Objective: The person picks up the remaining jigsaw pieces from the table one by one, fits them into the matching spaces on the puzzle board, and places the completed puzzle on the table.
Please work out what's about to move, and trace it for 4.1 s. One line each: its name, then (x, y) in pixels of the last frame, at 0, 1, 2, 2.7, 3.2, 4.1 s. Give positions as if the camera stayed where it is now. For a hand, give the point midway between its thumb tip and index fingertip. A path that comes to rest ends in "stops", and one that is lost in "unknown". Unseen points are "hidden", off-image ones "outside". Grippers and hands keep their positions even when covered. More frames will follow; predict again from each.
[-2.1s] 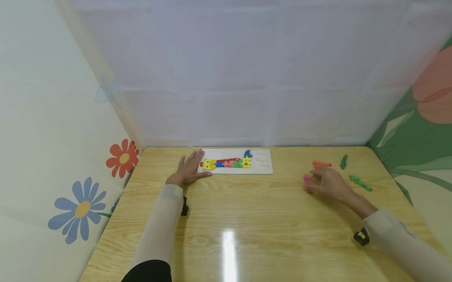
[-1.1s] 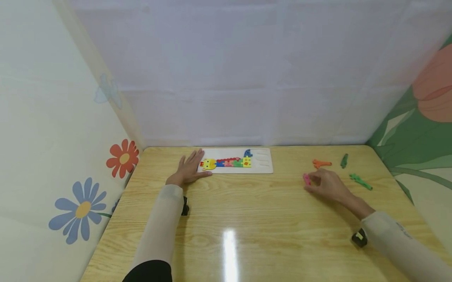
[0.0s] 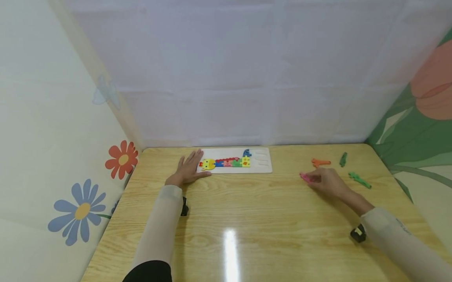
pink giraffe leg puzzle piece: (307, 179) (306, 179) (305, 177) (301, 170) (295, 164) (281, 158)
right hand: (300, 180) (299, 181) (298, 179) (294, 171) (287, 165) (273, 159)

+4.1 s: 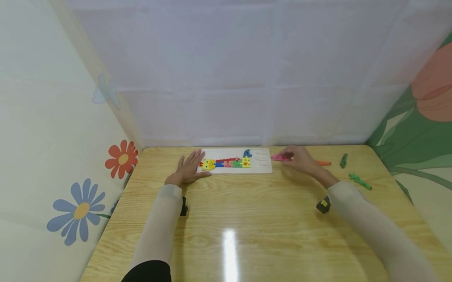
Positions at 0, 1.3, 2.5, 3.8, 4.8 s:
pink giraffe leg puzzle piece: (281, 158) (266, 159) (261, 163) stops
right hand: (274, 160) (257, 162) (251, 165) stops

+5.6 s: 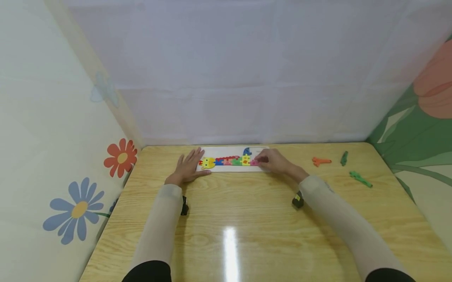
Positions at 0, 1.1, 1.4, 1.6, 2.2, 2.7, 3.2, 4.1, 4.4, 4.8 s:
right hand: (249, 163) (259, 163) (263, 165) (267, 165) (277, 166) (282, 168) (289, 169) (302, 170) (305, 171) (310, 171)

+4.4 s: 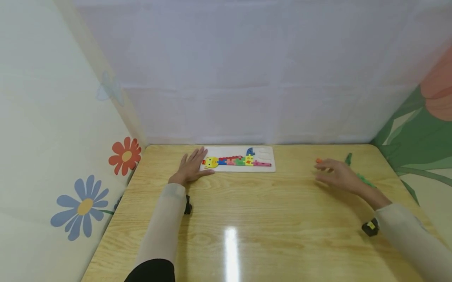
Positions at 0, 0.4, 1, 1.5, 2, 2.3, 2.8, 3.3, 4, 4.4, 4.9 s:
right hand: (308, 172) (314, 172) (328, 173) (335, 173) (341, 175) (344, 177) (349, 179) stops

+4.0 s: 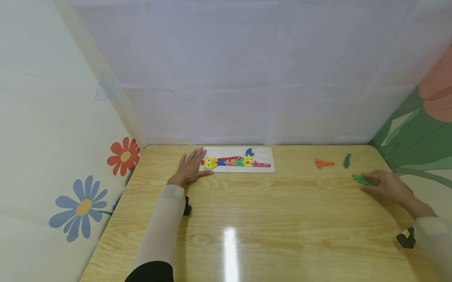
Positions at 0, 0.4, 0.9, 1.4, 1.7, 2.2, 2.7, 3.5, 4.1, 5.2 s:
light green giraffe leg puzzle piece: (363, 181) (363, 181) (362, 180) (360, 180) (360, 180) (356, 177) (353, 174) (343, 170) (335, 167) (315, 164)
right hand: (353, 182) (352, 180) (351, 179) (350, 179) (350, 180) (346, 176) (344, 174) (335, 171) (326, 168) (307, 165)

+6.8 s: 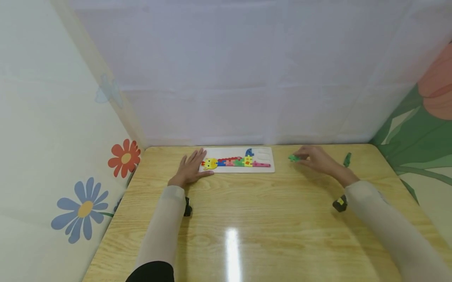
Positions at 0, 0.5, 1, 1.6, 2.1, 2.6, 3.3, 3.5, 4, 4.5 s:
light green giraffe leg puzzle piece: (297, 159) (291, 158) (286, 159) (280, 158) (276, 158) (271, 158) (266, 157) (266, 158) (263, 158) (259, 159)
right hand: (288, 159) (283, 159) (278, 159) (272, 159) (268, 158) (262, 158) (258, 158) (256, 158) (253, 159) (250, 159)

